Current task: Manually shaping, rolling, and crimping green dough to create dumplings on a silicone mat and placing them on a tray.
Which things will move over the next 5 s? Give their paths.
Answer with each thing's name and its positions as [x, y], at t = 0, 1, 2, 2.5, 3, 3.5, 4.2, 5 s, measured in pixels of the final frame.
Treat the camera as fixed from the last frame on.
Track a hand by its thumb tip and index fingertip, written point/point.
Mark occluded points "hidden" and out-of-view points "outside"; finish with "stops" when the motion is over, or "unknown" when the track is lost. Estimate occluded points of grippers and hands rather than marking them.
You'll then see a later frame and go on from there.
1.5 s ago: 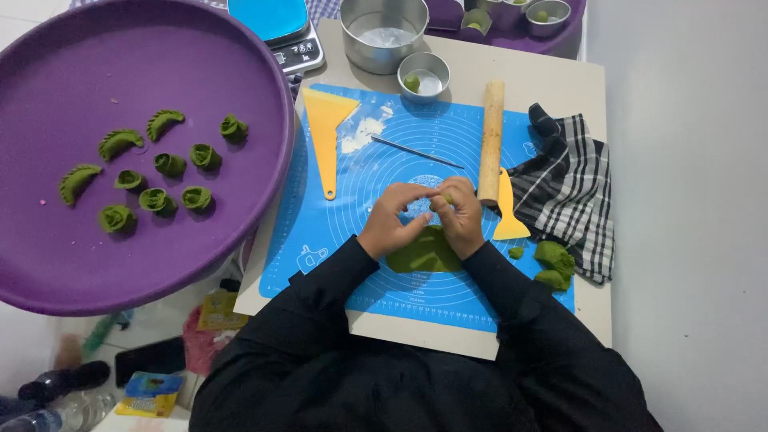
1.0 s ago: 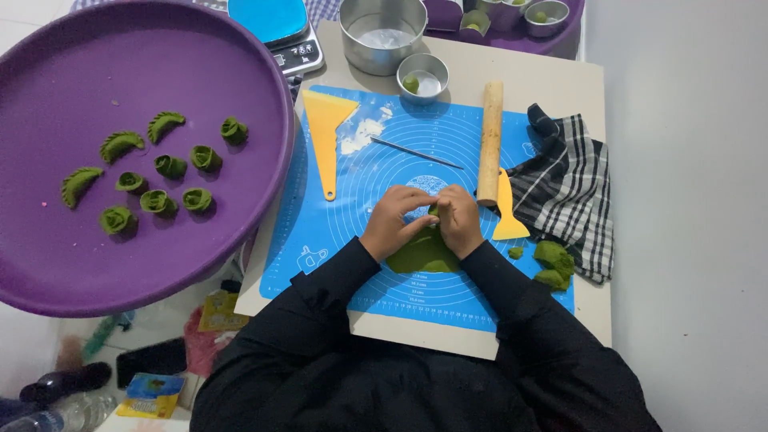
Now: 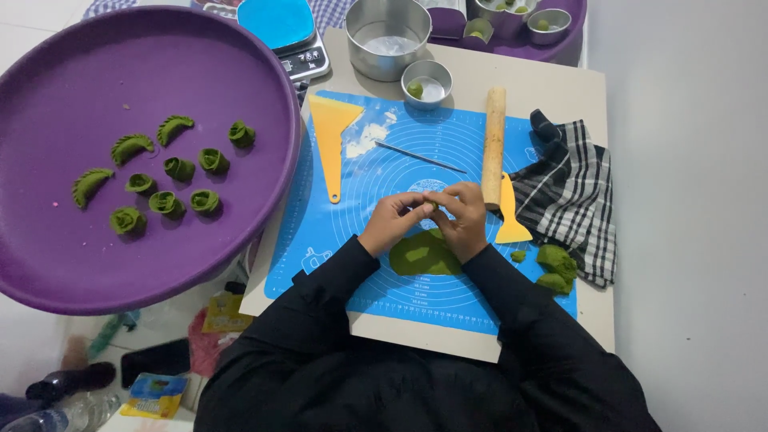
small green dough piece: [433, 205] [436, 201] [428, 198] [454, 195] [432, 199] [435, 200] stops
left hand: [435, 206]/[438, 203] [432, 200]/[443, 196] [430, 195]/[435, 200] [441, 216]/[447, 201] [433, 201]/[438, 208] [428, 200]/[442, 212] [430, 197]/[433, 199] [434, 210]/[448, 192]
right hand: [422, 207]/[424, 192] [427, 204]/[431, 195] [421, 206]/[422, 182] [460, 192]/[447, 202] [435, 206]/[425, 187] [425, 209]/[427, 194] [419, 209]/[418, 178] [434, 204]/[432, 188]

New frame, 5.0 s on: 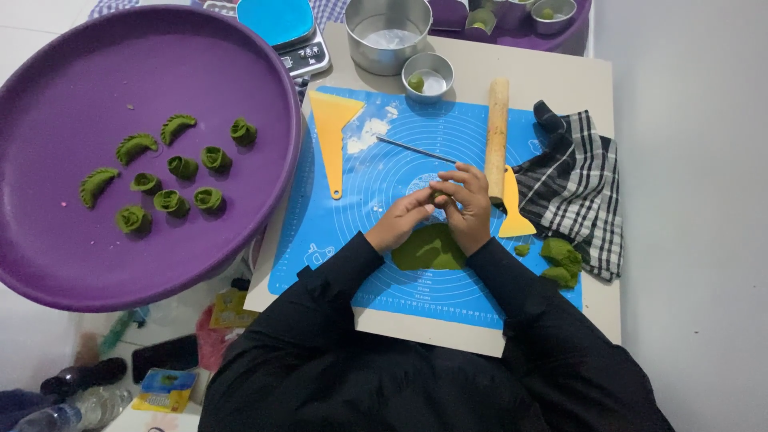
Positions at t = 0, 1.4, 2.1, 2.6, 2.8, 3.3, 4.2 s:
small green dough piece: [440, 198] [431, 190] [430, 190] [421, 185] [423, 189] [430, 204] hidden
left hand: [435, 205]/[449, 186] [432, 198]/[431, 184] [428, 195]/[421, 174] [427, 187]/[431, 176] [425, 187]/[432, 187] [424, 193]/[440, 203] [430, 196]/[435, 197]
right hand: [435, 199]/[432, 183] [436, 194]/[433, 176] [431, 198]/[431, 183] [423, 200]/[420, 178] [423, 197]/[427, 172] [422, 203]/[424, 193] [418, 204]/[418, 183]

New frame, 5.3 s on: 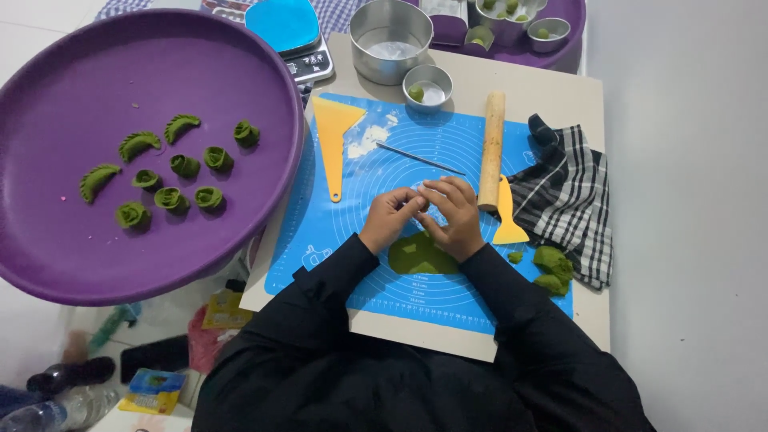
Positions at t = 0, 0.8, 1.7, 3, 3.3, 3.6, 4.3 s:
left hand: [424, 198]/[428, 207] [427, 207]/[424, 216] [425, 202]/[433, 210] [420, 192]/[426, 192] [432, 209]/[431, 203] stops

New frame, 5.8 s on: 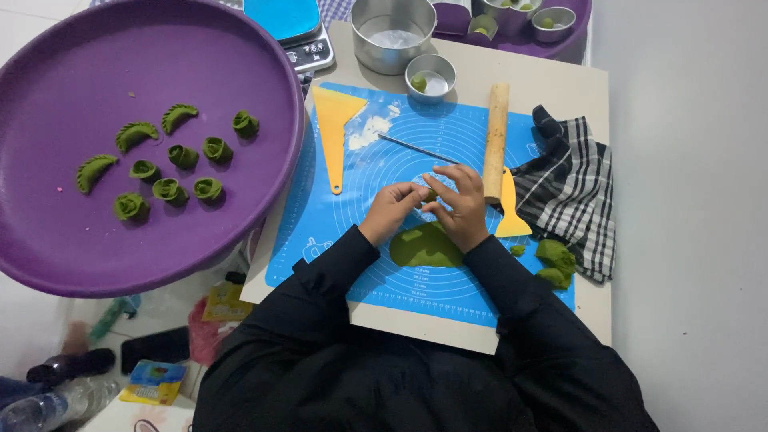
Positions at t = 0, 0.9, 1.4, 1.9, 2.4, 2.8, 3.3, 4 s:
small green dough piece: [430, 194] [424, 193] [431, 190] [432, 186] [462, 219] [485, 225] [494, 230] [498, 226]
flat green dough sheet: [426, 246] [426, 246] [426, 246] [426, 246] [426, 246] [446, 252] [445, 253] [435, 244]
left hand: [429, 189]/[433, 196] [427, 195]/[431, 201] [426, 186]/[431, 190] [431, 181]/[437, 183] [423, 235]/[425, 217] [450, 242]/[453, 226] [454, 236]/[451, 228] [424, 205]/[434, 200]
right hand: [419, 206]/[423, 177] [422, 196]/[424, 186] [426, 197]/[427, 179] [434, 190]/[428, 175] [461, 225]/[463, 209] [481, 229]/[490, 217] [492, 234]/[499, 222] [498, 230]/[504, 219]

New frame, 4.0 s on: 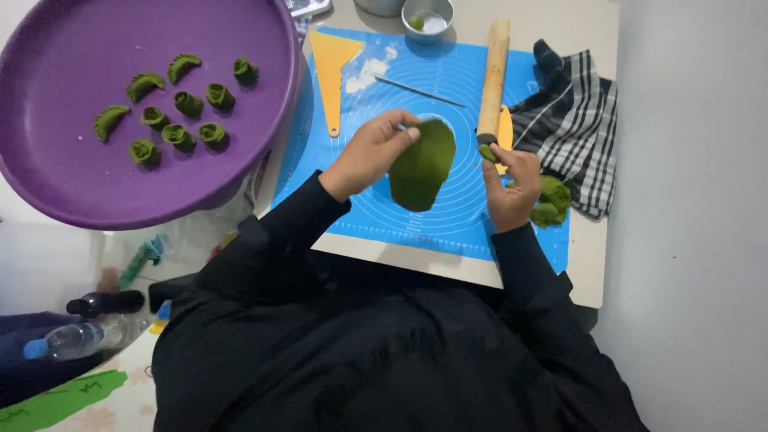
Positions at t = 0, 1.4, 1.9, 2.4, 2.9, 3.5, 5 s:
small green dough piece: [487, 152] [415, 172] [416, 171] [417, 173] hidden hidden hidden
left hand: [412, 131]/[423, 127] [414, 177]/[408, 171] [408, 173]/[404, 171] [413, 176]/[408, 174] [417, 173]/[414, 170] [418, 166]/[416, 167] [407, 147]/[406, 139]
right hand: [488, 156]/[493, 145] [420, 175]/[421, 170] [419, 174]/[423, 170] [422, 199]/[428, 191] [421, 213]/[427, 203] [418, 205]/[425, 201] [418, 141]/[415, 138]

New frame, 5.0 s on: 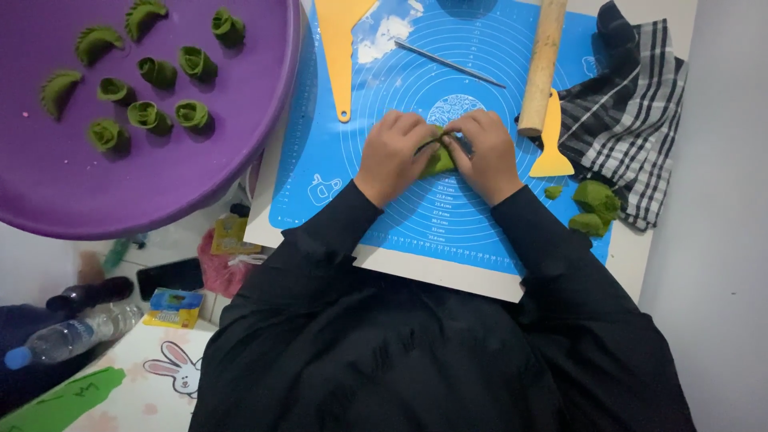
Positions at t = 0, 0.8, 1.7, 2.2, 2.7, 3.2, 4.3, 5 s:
small yellow scraper: [551, 139] [551, 139] [551, 139] [551, 139] [550, 136] [563, 129] [489, 133] [475, 145]
left hand: [435, 142]/[435, 133] [443, 183]/[447, 148] [447, 207]/[435, 137] [464, 218]/[461, 163] [453, 176]/[434, 118] [426, 162]/[436, 137] [428, 130]/[430, 127] [424, 130]/[423, 129]
right hand: [448, 133]/[445, 131] [452, 129]/[447, 127] [435, 193]/[452, 132] [526, 118]/[539, 104] [566, 110]/[574, 102] [555, 152]/[580, 123] [475, 132]/[477, 122] [464, 148]/[462, 139]

